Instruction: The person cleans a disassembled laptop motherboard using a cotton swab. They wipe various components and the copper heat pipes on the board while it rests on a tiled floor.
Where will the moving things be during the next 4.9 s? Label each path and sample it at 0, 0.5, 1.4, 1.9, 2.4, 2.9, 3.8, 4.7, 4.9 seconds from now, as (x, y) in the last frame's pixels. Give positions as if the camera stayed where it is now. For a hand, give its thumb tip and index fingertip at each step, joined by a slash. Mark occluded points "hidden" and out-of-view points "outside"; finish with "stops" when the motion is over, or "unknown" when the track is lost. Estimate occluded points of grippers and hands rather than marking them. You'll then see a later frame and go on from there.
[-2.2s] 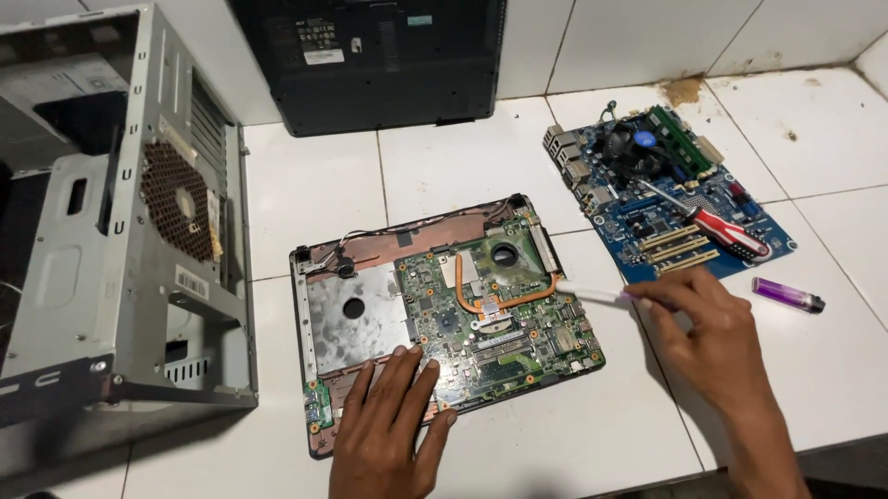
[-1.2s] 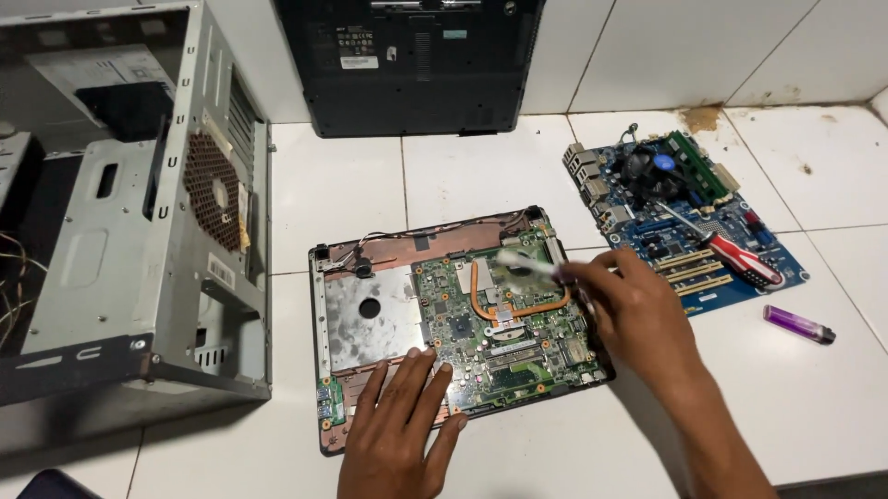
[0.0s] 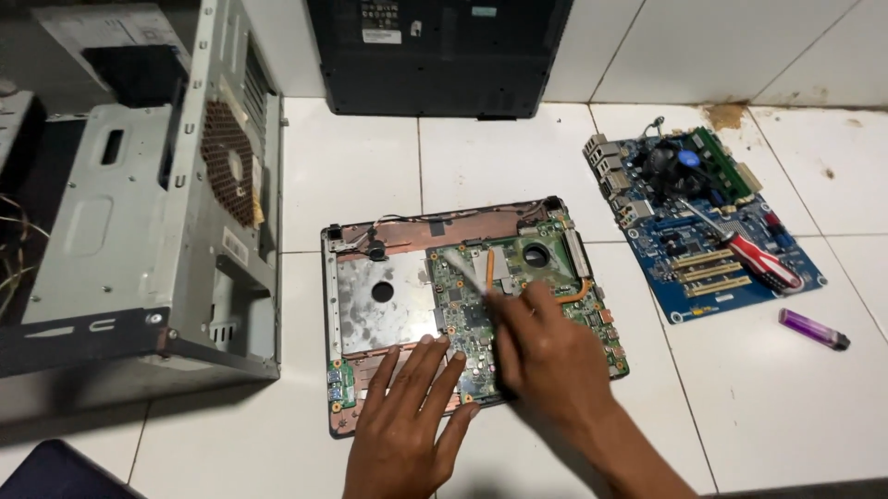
white and purple toothbrush: (486, 291) (498, 342) (523, 383) (502, 424) (485, 446) (500, 421) (528, 374) (591, 344) (589, 338)
left hand: (476, 402)/(463, 359) (473, 403)/(460, 361) (477, 404)/(444, 342) stops
right hand: (500, 321)/(490, 292) (524, 381)/(506, 346) (552, 418)/(529, 393) (523, 466)/(514, 429) (498, 452)/(498, 435) unknown

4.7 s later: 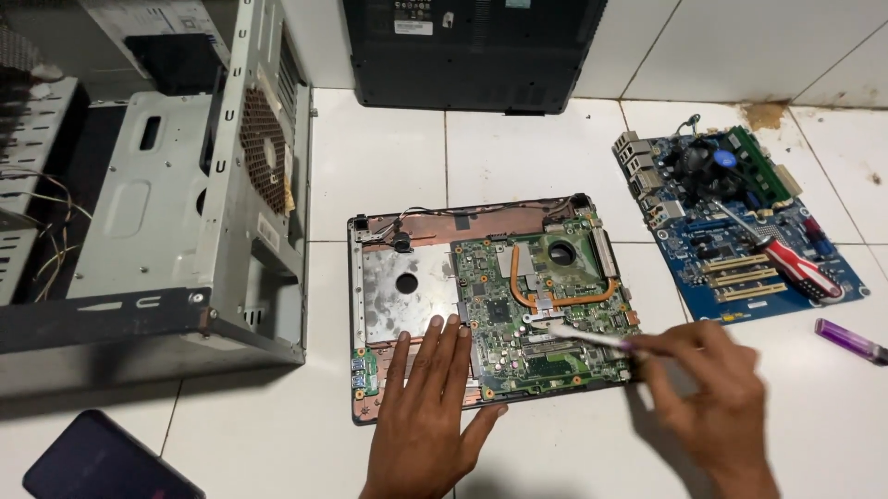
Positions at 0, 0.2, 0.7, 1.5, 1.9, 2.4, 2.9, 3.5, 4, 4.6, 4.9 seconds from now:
white and purple toothbrush: (615, 342) (613, 336) (568, 336) (535, 325) (491, 346) (496, 302) (499, 286) (550, 331) (562, 280) (510, 270) (555, 289)
left hand: (509, 403)/(467, 331) (507, 403)/(468, 330) (509, 404)/(469, 331) (506, 403)/(467, 332) (483, 400)/(469, 333) (486, 406)/(467, 334) (501, 402)/(468, 334) (507, 403)/(465, 331) stops
right hand: (640, 359)/(630, 337) (637, 360)/(622, 341) (596, 362)/(578, 344) (550, 395)/(538, 338) (490, 413)/(490, 355) (489, 347)/(489, 308) (500, 329)/(488, 295) (583, 384)/(560, 335) (600, 330)/(570, 280) (532, 323)/(516, 267) (551, 342)/(549, 299)

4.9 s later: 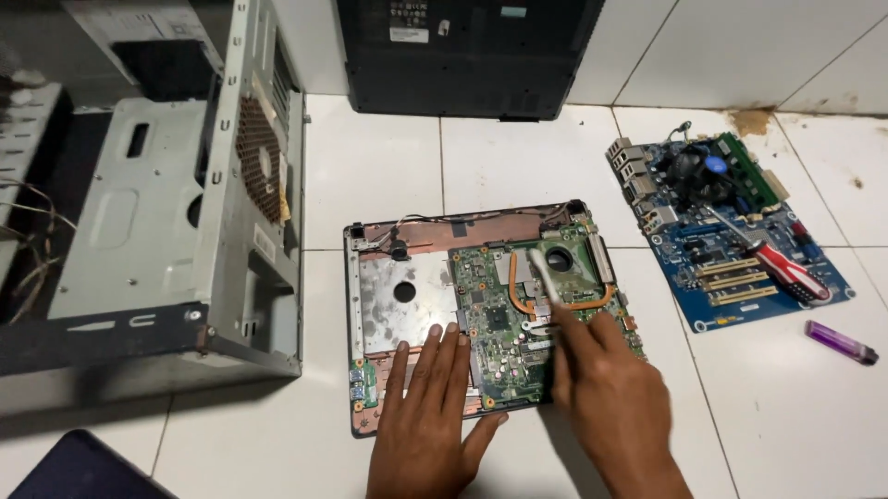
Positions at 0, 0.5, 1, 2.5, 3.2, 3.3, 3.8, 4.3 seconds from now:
white and purple toothbrush: (555, 299) (614, 351) (644, 381) (607, 413) (586, 423) (568, 427) (399, 456) (387, 449)
left hand: (511, 415)/(468, 342) (510, 418)/(469, 344) (510, 417)/(470, 344) (509, 415)/(471, 343) (496, 422)/(469, 354) (467, 427)/(443, 363) (371, 437)/(351, 381) (368, 437)/(352, 380)
right hand: (552, 353)/(549, 310) (647, 400)/(629, 355) (668, 436)/(655, 388) (631, 427)/(626, 409) (597, 428)/(598, 418) (581, 430)/(580, 428) (431, 491)/(408, 461) (397, 494)/(396, 443)

